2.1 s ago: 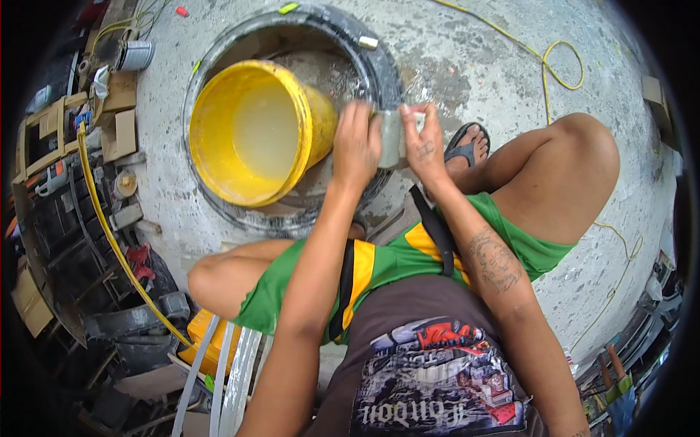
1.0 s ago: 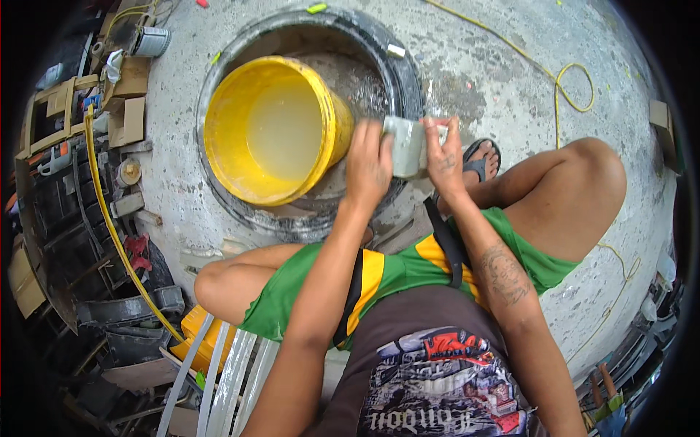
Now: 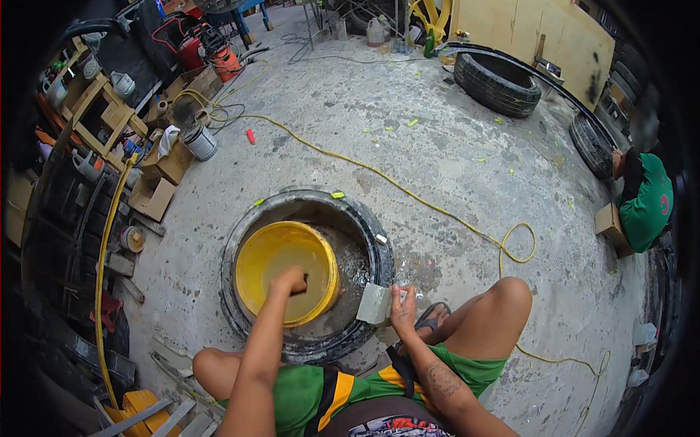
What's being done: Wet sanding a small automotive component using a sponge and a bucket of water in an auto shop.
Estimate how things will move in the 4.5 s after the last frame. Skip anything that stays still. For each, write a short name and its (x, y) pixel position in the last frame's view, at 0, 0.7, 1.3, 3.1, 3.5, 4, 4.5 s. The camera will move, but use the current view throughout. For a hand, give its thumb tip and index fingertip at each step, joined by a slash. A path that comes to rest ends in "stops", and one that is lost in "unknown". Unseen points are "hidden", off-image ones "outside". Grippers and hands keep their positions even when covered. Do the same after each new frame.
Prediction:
black sanding sponge: (301, 284) (366, 303) (369, 280) (359, 277) (365, 311) (373, 298) (359, 274)
left hand: (301, 287)/(298, 282) (368, 305)/(363, 300) (368, 292)/(366, 285) (362, 283)/(357, 277) (367, 309)/(367, 303) (372, 303)/(372, 298) (368, 275)/(361, 273)

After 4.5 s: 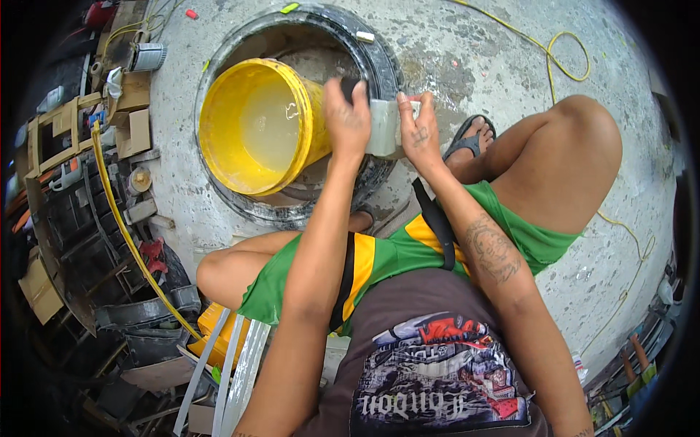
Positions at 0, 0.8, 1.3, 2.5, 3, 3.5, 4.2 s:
black sanding sponge: (350, 90) (382, 147) (384, 103) (378, 142) (381, 100) (354, 118) (382, 143)
left hand: (364, 89)/(353, 88) (386, 141)/(383, 129) (386, 119)/(382, 111) (385, 130)/(372, 123) (386, 116)/(380, 108) (345, 99)/(349, 95) (387, 134)/(380, 126)

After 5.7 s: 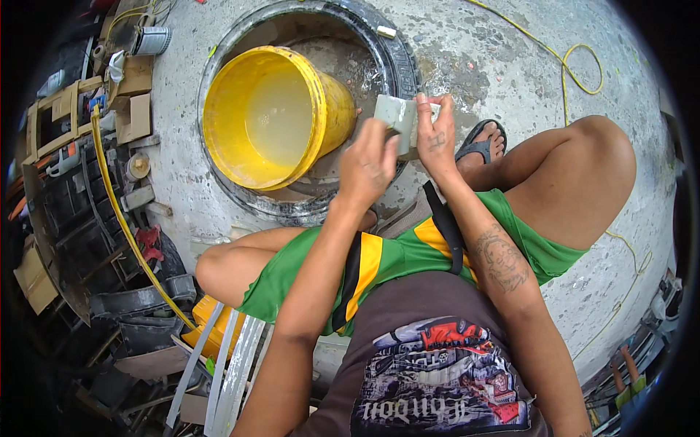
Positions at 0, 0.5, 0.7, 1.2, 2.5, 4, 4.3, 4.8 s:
black sanding sponge: (389, 135) (394, 153) (394, 125) (373, 149) (393, 131) (384, 83) (395, 93) (399, 117)
left hand: (392, 140)/(384, 130) (398, 144)/(392, 138) (400, 130)/(394, 124) (380, 141)/(370, 134) (398, 125)/(393, 116) (389, 90)/(381, 81) (397, 107)/(390, 103) (405, 117)/(399, 111)

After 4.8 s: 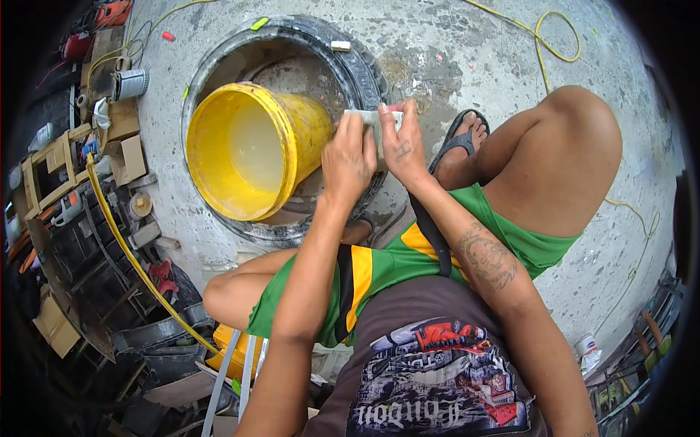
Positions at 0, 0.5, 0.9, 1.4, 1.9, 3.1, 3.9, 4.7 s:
black sanding sponge: (366, 128) (339, 119) (361, 137) (326, 97) (376, 180) (368, 168) stops
small white block: (340, 46) (340, 46) (340, 46) (340, 46) (340, 46) (370, 136) hidden (380, 126)
left hand: (372, 126)/(366, 121) (349, 110)/(339, 107) (364, 129)/(357, 122) (336, 101)/(323, 97) (382, 193)/(370, 171) stops
right hand: (384, 104)/(393, 107) (382, 104)/(392, 108) (384, 105)/(394, 109) (379, 101)/(391, 104) (395, 84)/(404, 87) (382, 125)/(378, 117) (382, 117)/(380, 103) (385, 120)/(384, 111)

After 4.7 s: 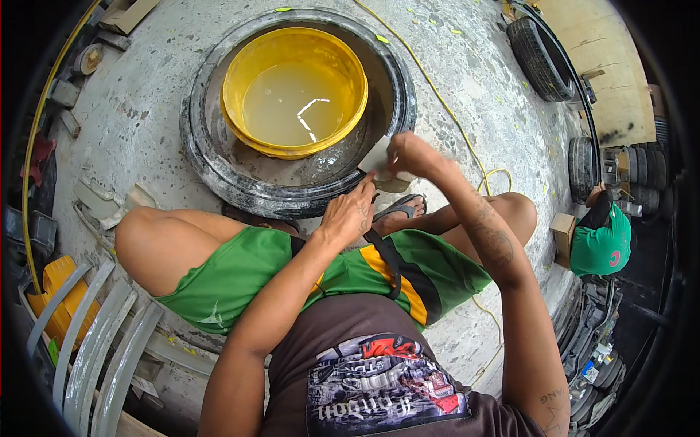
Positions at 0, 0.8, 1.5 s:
black sanding sponge: (366, 184) (371, 190) (375, 196)
small white block: (390, 164) (411, 100) (413, 99)
right hand: (392, 163)/(394, 157) (407, 108)/(409, 93) (418, 157)/(405, 160)

